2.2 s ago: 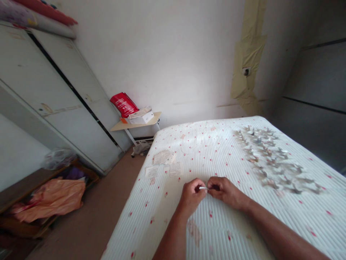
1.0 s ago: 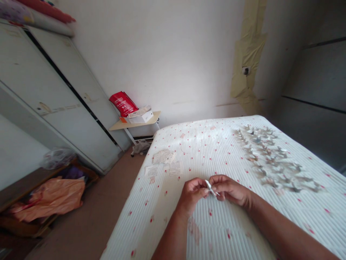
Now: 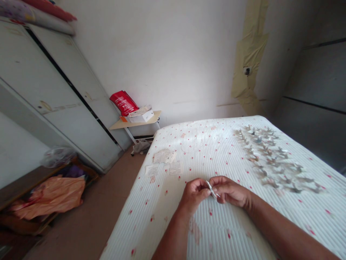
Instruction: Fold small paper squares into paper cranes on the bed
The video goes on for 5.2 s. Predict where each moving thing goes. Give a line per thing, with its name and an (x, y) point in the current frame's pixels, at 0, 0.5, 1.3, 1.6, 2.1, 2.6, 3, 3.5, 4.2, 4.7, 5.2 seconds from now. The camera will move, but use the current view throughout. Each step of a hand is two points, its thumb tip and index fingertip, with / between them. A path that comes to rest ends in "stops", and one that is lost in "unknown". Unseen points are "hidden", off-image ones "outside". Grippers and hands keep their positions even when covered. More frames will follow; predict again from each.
left hand: (212, 191)/(208, 191) (210, 191)/(208, 191) (209, 189)/(206, 190) (210, 189)/(207, 185) (207, 187)/(208, 189) (207, 187)/(208, 188) (207, 185)/(208, 187) (206, 185)/(208, 188) (207, 185)/(207, 189) (205, 185)/(206, 190) (208, 187)/(206, 190)

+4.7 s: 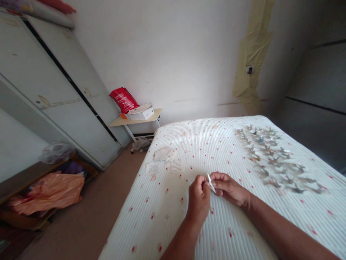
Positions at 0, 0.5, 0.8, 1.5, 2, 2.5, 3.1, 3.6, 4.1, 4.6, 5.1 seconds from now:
small folded paper crane: (211, 183) (210, 184) (209, 183) (206, 179) (206, 180) (205, 179) (207, 180) (207, 181) (205, 180) stops
left hand: (206, 183)/(208, 188) (209, 185)/(207, 188) (207, 184)/(206, 186) (206, 184)/(205, 184) (205, 182)/(205, 183) (206, 182)/(204, 183) (205, 183)/(203, 184) (205, 184)/(203, 182) (205, 182)/(202, 180) (204, 182)/(201, 181) (205, 186)/(203, 183)

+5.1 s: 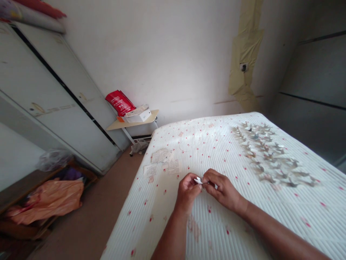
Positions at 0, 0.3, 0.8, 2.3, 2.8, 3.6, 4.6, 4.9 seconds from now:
right hand: (205, 184)/(205, 188) (204, 184)/(205, 188) (205, 185)/(199, 184) (205, 183)/(205, 188) (203, 182)/(205, 186) (210, 186)/(210, 190) (208, 180)/(208, 181) (205, 179)/(206, 178)

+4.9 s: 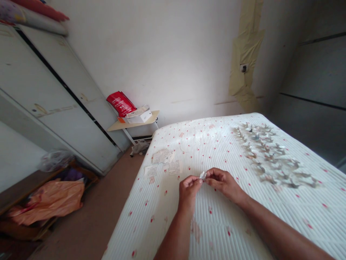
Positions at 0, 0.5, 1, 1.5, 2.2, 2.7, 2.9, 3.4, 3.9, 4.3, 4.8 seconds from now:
small folded paper crane: (203, 176) (205, 177) (207, 178) (205, 178) (207, 184) (205, 180) (205, 182) (205, 178) stops

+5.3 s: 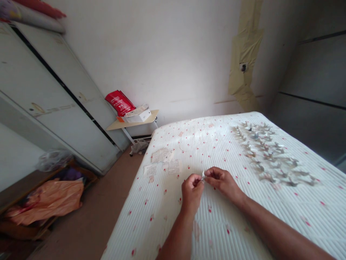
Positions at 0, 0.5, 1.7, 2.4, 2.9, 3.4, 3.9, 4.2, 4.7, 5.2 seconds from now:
right hand: (206, 177)/(208, 176) (205, 180)/(209, 178) (207, 182)/(202, 183) (206, 177)/(205, 179) (205, 179)/(207, 184) (209, 175)/(209, 179) (207, 184)/(201, 182) (206, 183)/(202, 184) (206, 181)/(208, 183) (208, 182)/(208, 182)

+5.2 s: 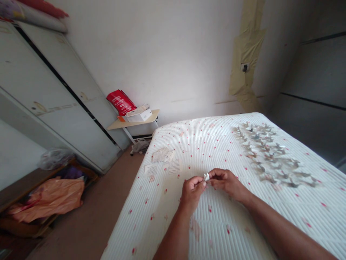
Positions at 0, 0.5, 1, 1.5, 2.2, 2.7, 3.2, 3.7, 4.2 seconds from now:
left hand: (206, 183)/(207, 186) (204, 182)/(206, 187) (204, 182)/(205, 186) (202, 179)/(204, 179) (202, 182)/(206, 180) (205, 182)/(205, 177) (203, 180)/(205, 181) stops

